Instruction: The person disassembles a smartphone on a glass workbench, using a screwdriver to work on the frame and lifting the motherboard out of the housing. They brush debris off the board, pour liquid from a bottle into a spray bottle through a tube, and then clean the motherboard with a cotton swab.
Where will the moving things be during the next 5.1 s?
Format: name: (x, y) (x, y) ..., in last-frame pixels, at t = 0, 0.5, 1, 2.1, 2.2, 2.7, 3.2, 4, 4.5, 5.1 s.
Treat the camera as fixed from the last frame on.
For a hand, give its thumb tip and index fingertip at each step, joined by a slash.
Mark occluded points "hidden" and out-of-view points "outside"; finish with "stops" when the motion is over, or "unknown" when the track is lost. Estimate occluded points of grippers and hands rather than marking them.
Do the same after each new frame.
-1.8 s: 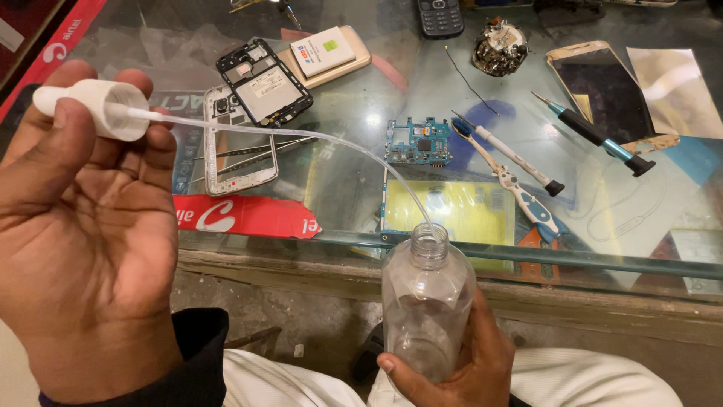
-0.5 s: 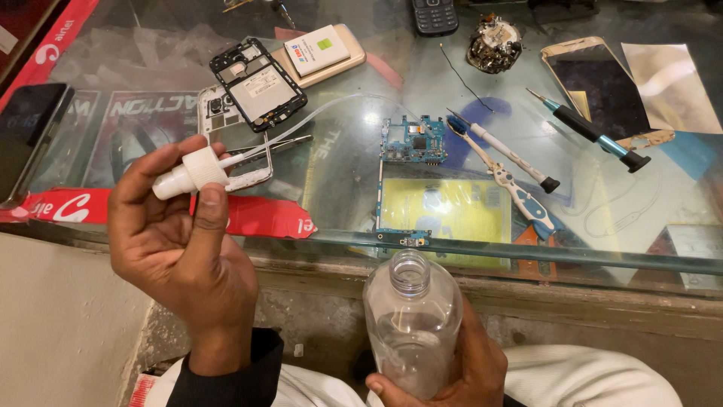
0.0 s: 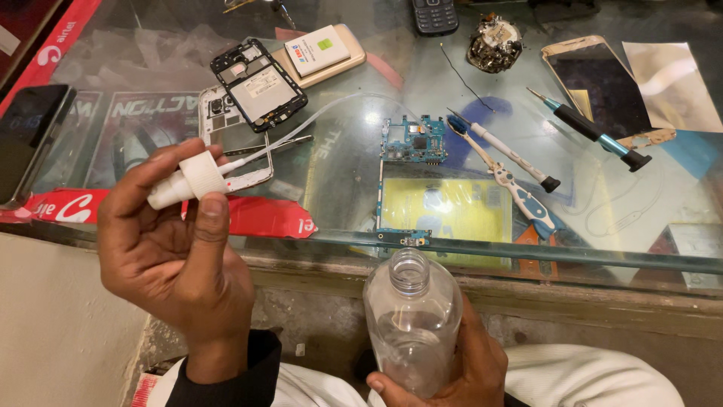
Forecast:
white spray cap with tube: (201, 176) (189, 204) (167, 238) (173, 252) (158, 252) (191, 250) (202, 240) (268, 230) (231, 252) (182, 274)
left hand: (211, 189)/(157, 169) (195, 220)/(146, 206) (179, 252)/(124, 245) (190, 267)/(127, 271) (191, 264)/(128, 268) (198, 259)/(140, 273) (228, 254)/(165, 251) (274, 252)/(216, 258) (243, 267)/(181, 272) (217, 271)/(153, 283)

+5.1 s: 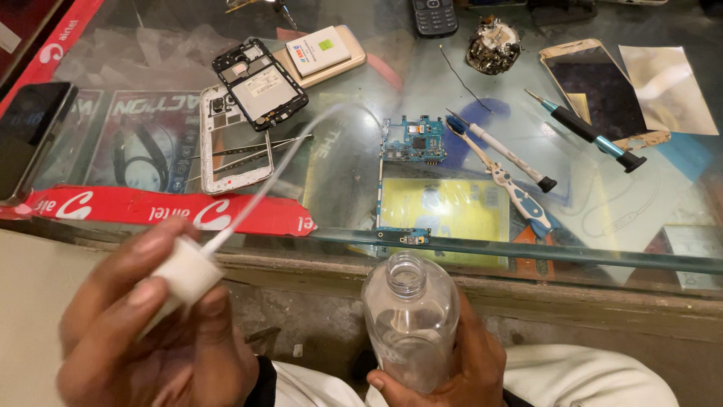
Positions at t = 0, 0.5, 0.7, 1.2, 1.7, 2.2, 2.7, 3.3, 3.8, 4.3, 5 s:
white spray cap with tube: (189, 271) (177, 286) (254, 254) (256, 235) (264, 243) (307, 238) (277, 262) (238, 291) (247, 296) (217, 318) (179, 395)
clear plastic bottle: (410, 323) (411, 325) (410, 324) (413, 323) (412, 324) (411, 323) (415, 322) (414, 325) (412, 324) (412, 325) (339, 397)
left hand: (222, 268)/(161, 279) (205, 271)/(136, 285) (273, 273)/(227, 270) (282, 246)/(235, 244) (283, 243)/(241, 256) (308, 261)/(285, 266) (287, 262)/(252, 273) (239, 290)/(199, 316) (257, 306)/(217, 320) (241, 311)/(204, 331) (196, 356)/(145, 375)
right hand: (377, 373)/(443, 275) (378, 372)/(447, 275) (378, 374)/(445, 276) (379, 372)/(448, 275) (378, 373)/(447, 275) (378, 374)/(446, 275) (380, 372)/(447, 274) (379, 375)/(446, 277) (377, 373)/(443, 277) (378, 375)/(444, 275) (359, 398)/(371, 360)

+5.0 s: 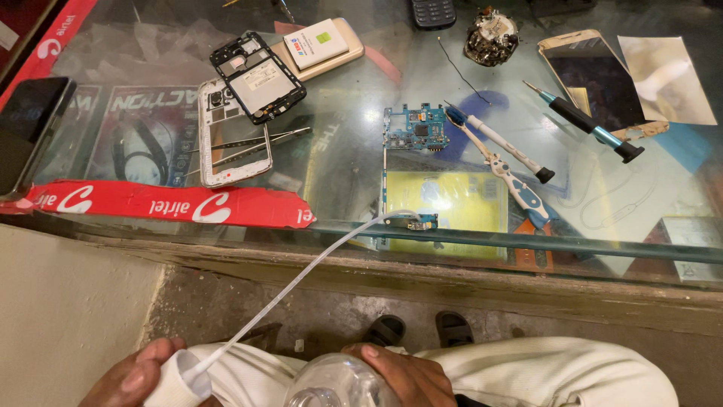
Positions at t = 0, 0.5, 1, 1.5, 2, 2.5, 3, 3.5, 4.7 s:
white spray cap with tube: (181, 382) (172, 382) (158, 391) (148, 323) (256, 258) (270, 257) (255, 277) (267, 269) (257, 281)
clear plastic bottle: (339, 387) (349, 378) (350, 376) (354, 374) (360, 365) stops
left hand: (197, 345)/(147, 363) (193, 344)/(141, 362) (195, 343)/(138, 365) (194, 302)/(127, 328) (269, 261)/(220, 272) (271, 277)/(233, 289) (272, 267)/(227, 283) (274, 291)/(238, 305) (262, 292)/(222, 311)
right hand: (359, 387)/(370, 350) (376, 372)/(386, 333) (385, 374)/(390, 333) (382, 379)/(395, 331) (390, 378)/(404, 324) stops

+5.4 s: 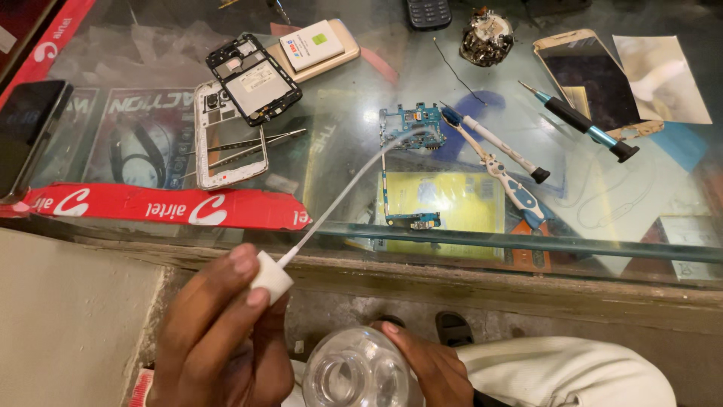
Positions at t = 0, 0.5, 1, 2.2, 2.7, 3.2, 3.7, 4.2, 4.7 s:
white spray cap with tube: (269, 278) (213, 360) (181, 374) (258, 263) (274, 253) (230, 294) (253, 285) (245, 292) (182, 370)
left hand: (273, 294)/(245, 302) (237, 336)/(198, 359) (227, 338)/(187, 362) (280, 274)/(251, 279) (288, 264)/(268, 257) (259, 282)/(217, 290) (272, 282)/(232, 279) (268, 284)/(233, 285) (177, 371)/(159, 350)

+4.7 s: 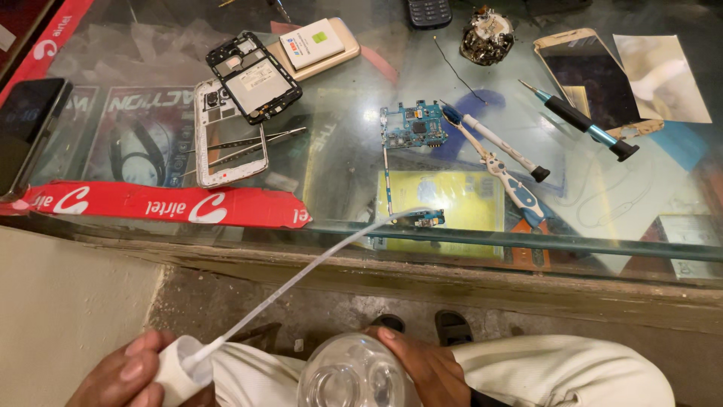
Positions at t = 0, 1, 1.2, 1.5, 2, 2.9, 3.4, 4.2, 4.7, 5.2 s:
white spray cap with tube: (183, 369) (176, 378) (166, 383) (182, 376) (156, 384) (235, 272) (197, 301) (179, 330) (160, 318) (90, 355)
clear plastic bottle: (355, 374) (354, 376) (353, 377) (354, 375) (355, 375) (358, 371) (354, 371) (356, 374) (366, 364) (408, 303)
left hand: (178, 370)/(160, 349) (131, 377)/(177, 367) (119, 378)/(158, 361) (144, 360)/(169, 357) (136, 363)/(167, 360) (250, 297)/(217, 296) (213, 301)/(163, 319) (252, 307)/(216, 302) (175, 320)/(118, 335) (102, 371)/(50, 373)
right hand: (385, 372)/(392, 330) (376, 386)/(391, 331) (377, 384)/(392, 328) (379, 379)/(392, 327) (382, 378)/(392, 329) (386, 370)/(397, 325) (382, 379)/(391, 330) (383, 377)/(396, 328) (381, 382)/(403, 316) (377, 358)/(428, 262)

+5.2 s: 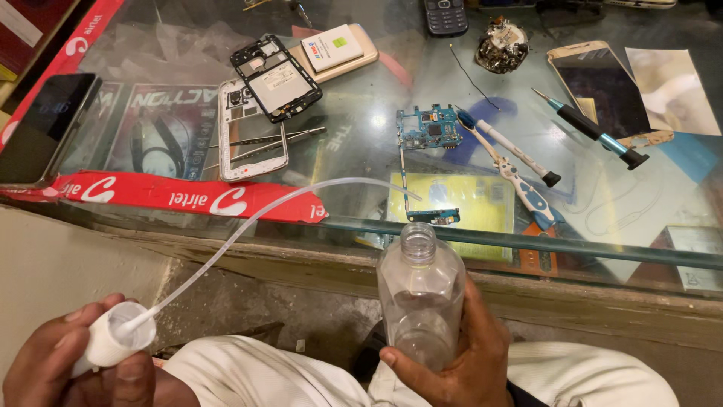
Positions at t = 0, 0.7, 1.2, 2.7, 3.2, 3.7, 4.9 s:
white spray cap with tube: (120, 335) (284, 242) (424, 212) (413, 260) hidden hidden hidden
clear plastic bottle: (421, 297) (408, 306) (440, 293) (441, 347) hidden hidden hidden
blue phone motherboard: (428, 130) (428, 130) (428, 130) (428, 130) (428, 130) (428, 130) (396, 113)
left hand: (130, 351)/(85, 349) (275, 279)/(273, 228) (433, 227)/(430, 175) (380, 312)/(349, 209) outside/(506, 390) (410, 216)/(410, 194) (434, 231)/(405, 181)
right hand: (391, 348)/(441, 259) (385, 358)/(436, 259) (413, 343)/(460, 248) (467, 340)/(467, 273) unknown

